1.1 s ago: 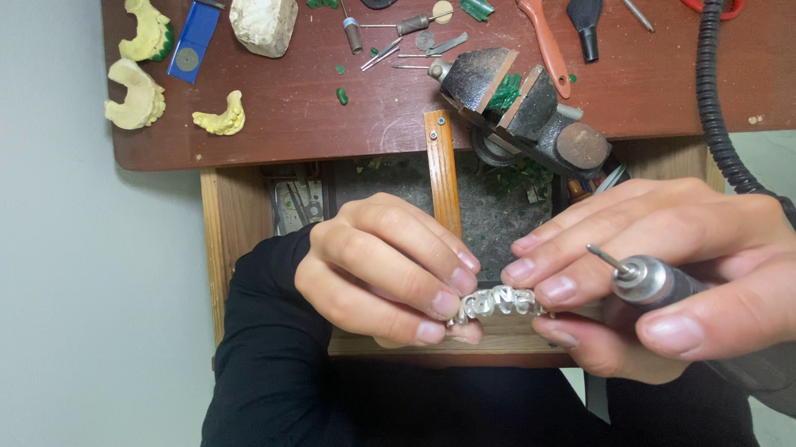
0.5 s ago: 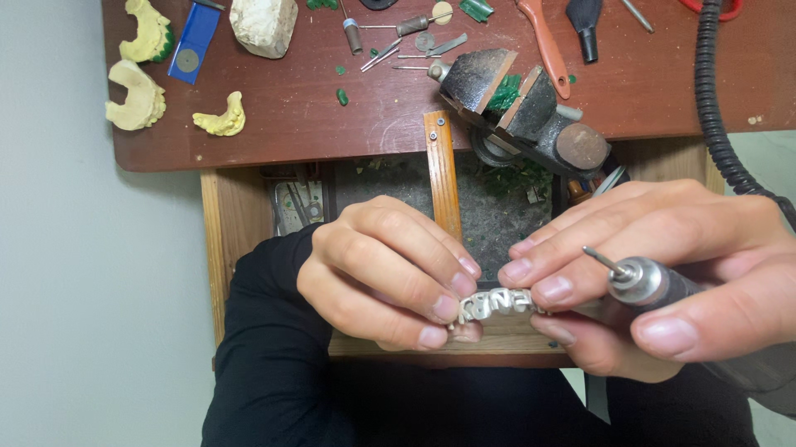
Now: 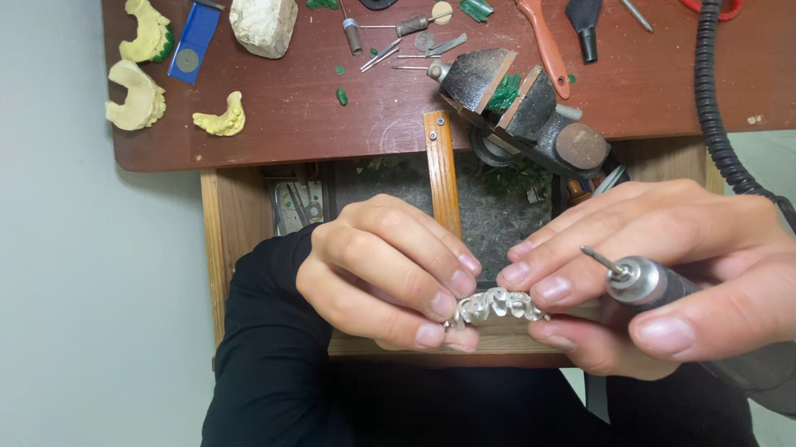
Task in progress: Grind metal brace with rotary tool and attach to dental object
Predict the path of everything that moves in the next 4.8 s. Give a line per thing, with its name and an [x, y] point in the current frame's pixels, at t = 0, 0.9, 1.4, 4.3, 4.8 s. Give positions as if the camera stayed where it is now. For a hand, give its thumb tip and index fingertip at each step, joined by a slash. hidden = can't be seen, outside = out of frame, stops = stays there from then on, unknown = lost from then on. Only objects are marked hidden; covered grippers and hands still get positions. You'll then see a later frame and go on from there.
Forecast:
silver metal dental brace: [496, 304] [493, 304] [498, 298] [304, 38] [193, 83]
left hand: [482, 340]/[440, 335] [452, 343]/[441, 353] [468, 337]/[445, 345] [321, 48]/outside [250, 88]/[170, 32]
right hand: [536, 332]/[558, 295] [534, 312]/[576, 305] [566, 310]/[650, 325] unknown

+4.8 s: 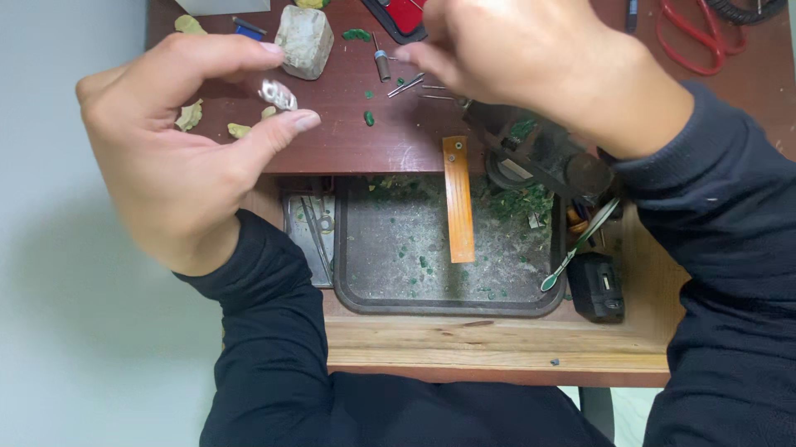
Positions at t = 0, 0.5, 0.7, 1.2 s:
silver metal dental brace: [277, 96] [166, 70] [188, 79] [391, 127]
small yellow dental model: [249, 127] [249, 127] [264, 126] [422, 172]
left hand: [318, 104]/[272, 54] [201, 72]/[115, 93] [221, 86]/[131, 90] [393, 152]/[362, 118]
right hand: [409, 58]/[461, 50] [289, 113]/[287, 108] [287, 116]/[289, 113] [441, 197]/[438, 168]

